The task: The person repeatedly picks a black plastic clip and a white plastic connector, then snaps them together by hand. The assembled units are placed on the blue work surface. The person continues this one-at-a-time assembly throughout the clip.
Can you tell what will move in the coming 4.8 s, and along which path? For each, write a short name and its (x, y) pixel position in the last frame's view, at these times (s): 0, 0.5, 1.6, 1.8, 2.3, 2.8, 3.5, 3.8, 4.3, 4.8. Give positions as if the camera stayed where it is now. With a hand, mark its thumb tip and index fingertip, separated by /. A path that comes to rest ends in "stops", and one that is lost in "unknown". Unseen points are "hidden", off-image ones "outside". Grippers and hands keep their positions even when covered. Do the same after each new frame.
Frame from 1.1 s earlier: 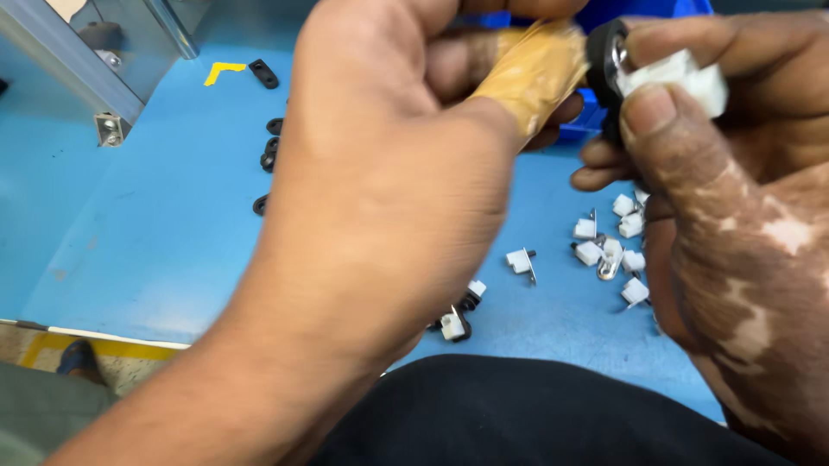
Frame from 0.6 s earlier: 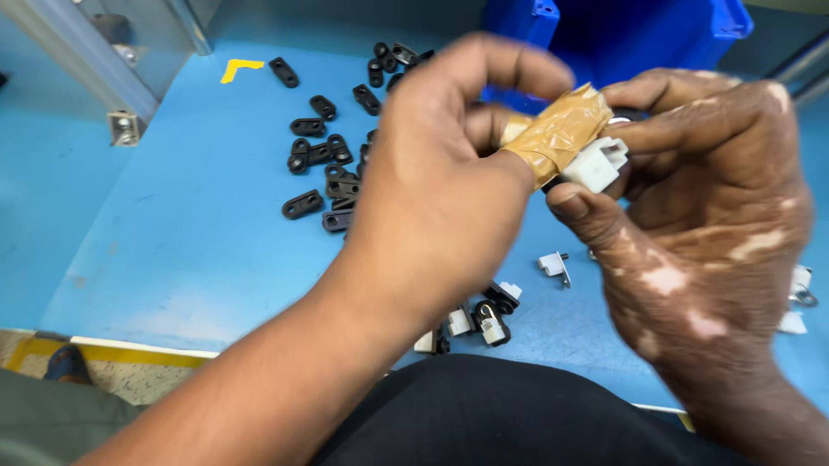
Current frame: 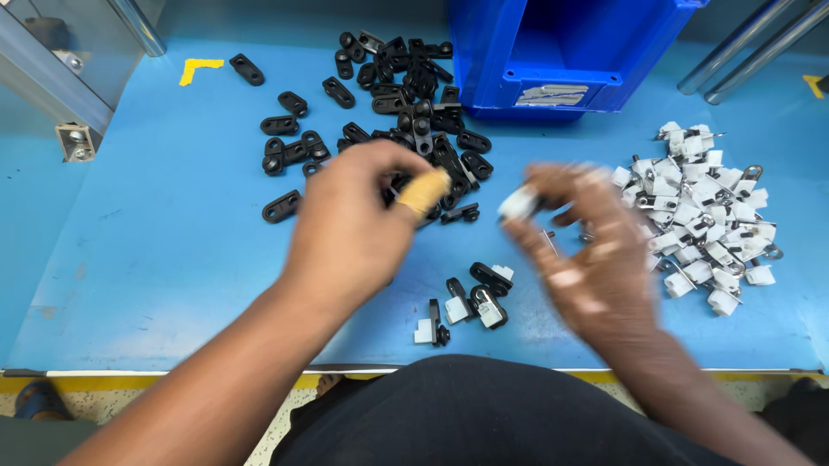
assembled black clip with white connector: (521, 203) (475, 230) stops
white plastic connector: (540, 243) (537, 242) (578, 164) (590, 126) (610, 127) (626, 96) (637, 110) (682, 72) (752, 69) (652, 155)
black plastic clip: hidden (453, 158) (549, 176) (564, 149) (577, 166) (599, 160) (575, 166) (608, 142) (670, 74) (622, 180)
left hand: (428, 202)/(431, 182) (446, 187)/(449, 156) (511, 183)/(534, 168) (562, 163)/(573, 114) (538, 150)/(572, 101) (572, 103)/(592, 81) (582, 109)/(582, 47) (568, 98)/(574, 50) (627, 69)/outside (630, 104)/(632, 21)
right hand: (505, 231)/(525, 195) (538, 264)/(538, 229) (572, 175)/(571, 144) (598, 146)/(591, 126) (604, 149)/(624, 105) (622, 129)/(637, 85) (597, 135)/(679, 80) (635, 95)/(700, 50) (712, 81)/(719, 74) (646, 170)/(695, 120)

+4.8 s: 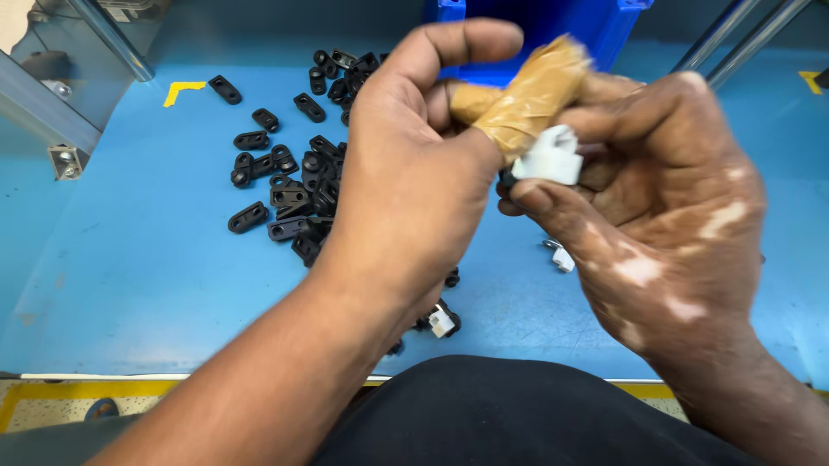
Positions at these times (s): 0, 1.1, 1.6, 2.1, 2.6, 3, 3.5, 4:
bunch of assembled black-and-white units: (438, 316) (448, 282) (440, 268) (140, 215) (21, 220) stops
black plastic clip: hidden (330, 283) (330, 283) (330, 283) (330, 283) (326, 271) (408, 196) (455, 238)
white plastic connector: hidden (565, 259) (565, 259) (565, 259) (565, 259) (565, 259) (557, 255) (482, 196)
left hand: (520, 109)/(518, 28) (469, 331)/(418, 243) (463, 306)/(418, 226) (146, 226)/(97, 217) (104, 227)/(64, 209) (341, 267)/(337, 249) (413, 222)/(410, 191) (431, 232)/(450, 209)
right hand: (526, 173)/(576, 122) (456, 288)/(432, 216) (441, 267)/(429, 231) (118, 205)/(110, 202) (269, 161)/(265, 144) (618, 219)/(623, 211) (548, 273)/(559, 253) (489, 222)/(499, 189)

